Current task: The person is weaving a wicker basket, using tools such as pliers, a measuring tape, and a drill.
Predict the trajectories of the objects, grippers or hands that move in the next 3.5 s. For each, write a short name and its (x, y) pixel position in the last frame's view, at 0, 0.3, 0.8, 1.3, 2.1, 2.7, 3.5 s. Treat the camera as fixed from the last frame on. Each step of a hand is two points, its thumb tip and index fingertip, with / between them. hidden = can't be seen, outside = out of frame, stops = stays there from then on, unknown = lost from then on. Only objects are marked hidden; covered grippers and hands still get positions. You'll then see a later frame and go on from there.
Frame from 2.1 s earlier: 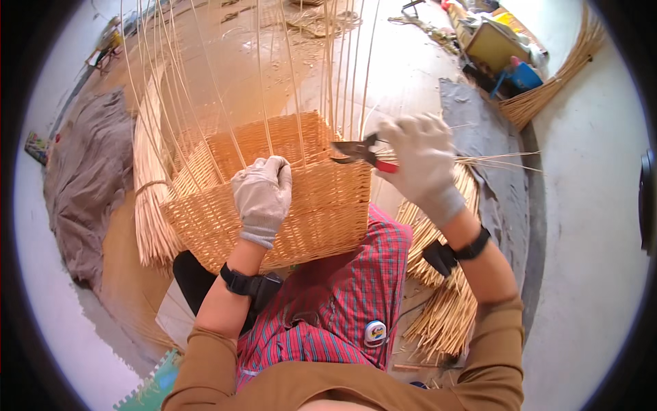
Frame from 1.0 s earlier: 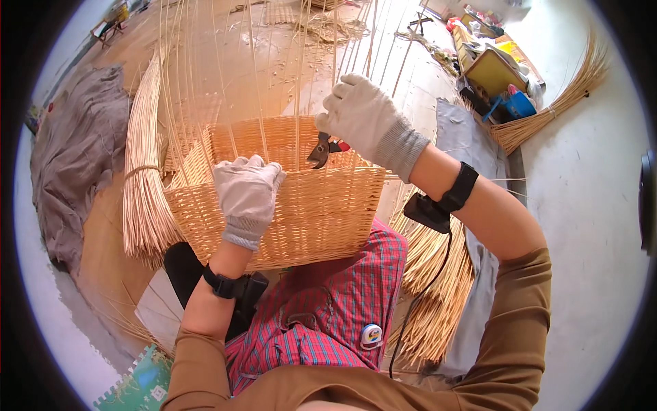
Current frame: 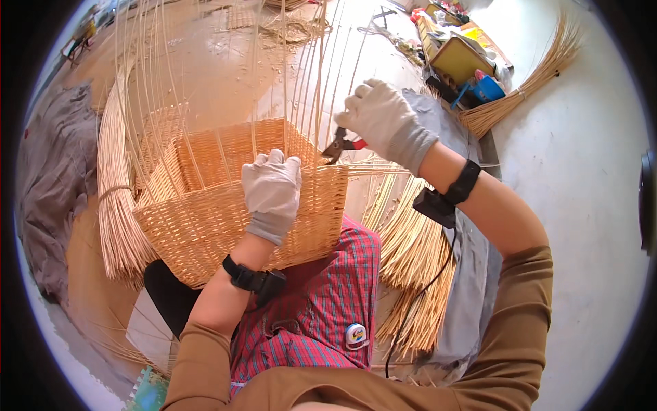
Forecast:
red-handled cutting pliers: (342, 145) (358, 147) (366, 148) (390, 166) (407, 278) stops
small round tape measure: (355, 336) (355, 336) (355, 336) (355, 336) (359, 338) (334, 296) (279, 312)
left hand: (297, 169)/(295, 165) (319, 174)/(317, 169) (325, 167)/(321, 164) (324, 166)/(323, 162) (340, 339)/(352, 325) (335, 303)/(339, 291) (292, 300)/(285, 285)
right hand: (362, 126)/(356, 124) (380, 129)/(373, 125) (387, 136)/(381, 131) (403, 173)/(407, 154) (357, 341)/(356, 326) (346, 277)/(340, 258) (282, 299)/(294, 284)

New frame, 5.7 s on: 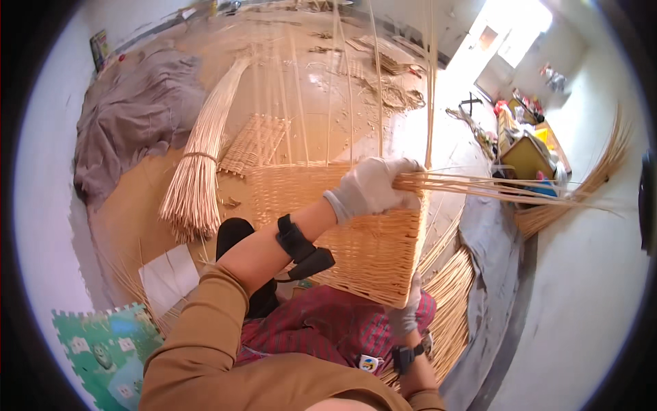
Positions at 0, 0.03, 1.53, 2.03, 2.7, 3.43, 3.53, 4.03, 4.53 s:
rectangular wicker basket: (349, 228) (350, 228) (329, 221) (338, 222) (328, 219) (336, 219) (335, 219) stops
left hand: (408, 202)/(411, 175) (408, 199)/(408, 171) (257, 204)/(253, 197) (268, 189)/(280, 159) (282, 208)/(281, 178) (275, 208)/(278, 188) (259, 205)/(261, 187) (261, 199)/(259, 187) (278, 219)/(284, 184)
right hand: (414, 274)/(397, 269) (417, 275)/(398, 265) (326, 219)/(333, 207) (322, 195)/(330, 189) (324, 202)/(334, 182) (310, 200)/(310, 199) (310, 196)/(311, 196) (306, 200)/(307, 203) (310, 163)/(309, 165)

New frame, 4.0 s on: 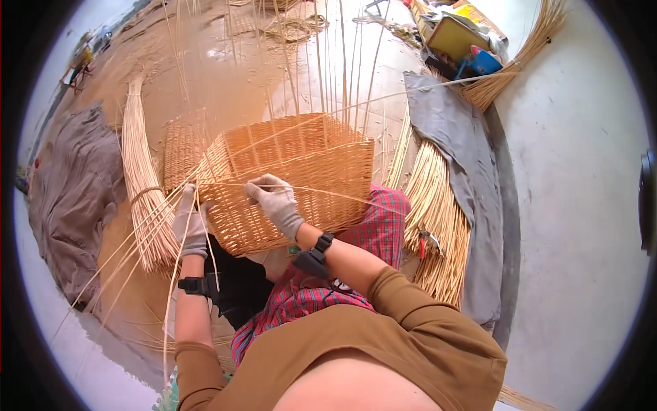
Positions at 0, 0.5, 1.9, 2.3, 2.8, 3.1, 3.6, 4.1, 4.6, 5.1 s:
left hand: (210, 201)/(203, 192) (235, 209)/(221, 177) (271, 190)/(267, 160) (303, 183)/(306, 154) (349, 150)/(349, 146) (350, 150)/(351, 148) (351, 148)/(351, 145) (225, 196)/(218, 192) (201, 205)/(194, 199) (208, 187)/(191, 178)
right hand: (247, 180)/(250, 182) (232, 144)/(234, 145) (326, 128)/(324, 116) (360, 127)/(364, 114) (370, 140)/(375, 137) (374, 149)/(375, 140) (395, 155)/(400, 144) (300, 207)/(294, 199) (203, 243)/(190, 231) (260, 173)/(257, 174)

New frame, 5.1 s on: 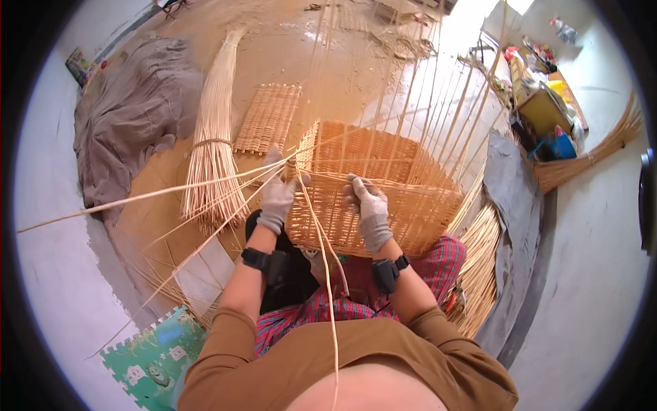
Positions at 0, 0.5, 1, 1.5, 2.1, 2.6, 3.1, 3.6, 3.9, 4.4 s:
short wicker strand: hidden hidden hidden hidden hidden (404, 178) (356, 260) (404, 196) (299, 251) hidden
left hand: (299, 170)/(284, 153) (306, 165)/(301, 158) (330, 193)/(325, 170) (342, 182)/(344, 173) (344, 175)/(343, 170) (344, 177)/(344, 171) (347, 175)/(346, 172) (353, 142)/(349, 139) (296, 220)/(303, 222) (247, 331)/(247, 331)
right hand: (356, 180)/(351, 178) (316, 105)/(318, 79) (392, 175)/(382, 177) (390, 175)/(381, 177) (392, 178)/(383, 179) (365, 175)/(373, 174) (352, 191)/(351, 184) (364, 205)/(359, 204) (301, 263)/(299, 260) (295, 301)/(295, 304)

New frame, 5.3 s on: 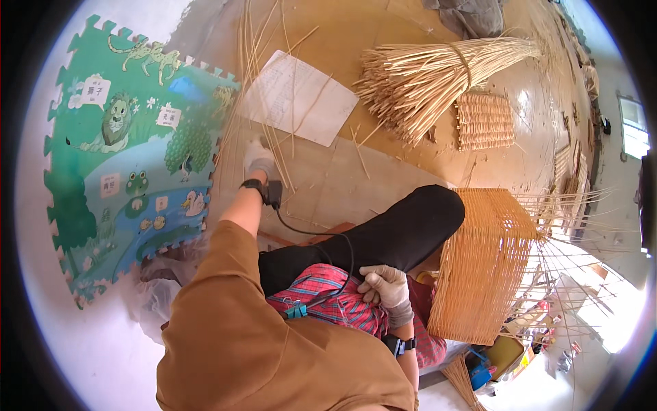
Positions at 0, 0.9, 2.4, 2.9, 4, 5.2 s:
rectangular wicker basket: (483, 265) (483, 265) (483, 265) (464, 258) (464, 255) (475, 272)
long wicker strand: hidden (244, 146) (456, 248) (475, 351) (495, 327) (485, 337)
left hand: (265, 150)/(264, 137) (270, 190)/(270, 186) (424, 236)/(428, 235) (441, 293)/(444, 288) (466, 316)/(489, 318) (477, 339)/(480, 341)
right hand: (369, 273)/(362, 270) (372, 271)/(365, 267) (450, 274)/(461, 254) (481, 339)/(483, 334) (496, 333)/(499, 329) (481, 333)/(485, 329)

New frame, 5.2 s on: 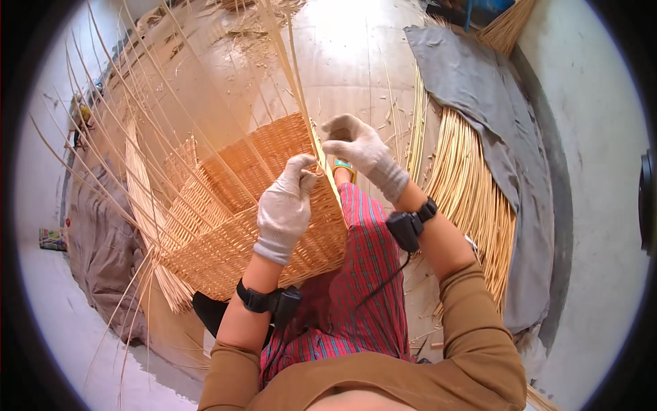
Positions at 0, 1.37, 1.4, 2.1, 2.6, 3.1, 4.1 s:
rectangular wicker basket: (251, 211) (258, 207) (258, 207) (256, 206) (248, 207) (244, 214) (267, 215)
long wicker strand: (326, 139) (342, 151) (340, 151) hidden hidden hidden hidden
left hand: (314, 179)/(319, 166) (311, 184)/(314, 176) (310, 184)/(314, 175) (309, 185)/(324, 163) (319, 197)/(330, 168) (322, 198)/(332, 164) (219, 275)/(209, 268)
right hand: (323, 149)/(324, 135) (343, 150)/(334, 151) (340, 149)/(331, 150) (307, 143)/(287, 95) (326, 138)/(323, 130) (344, 156)/(340, 151) unknown

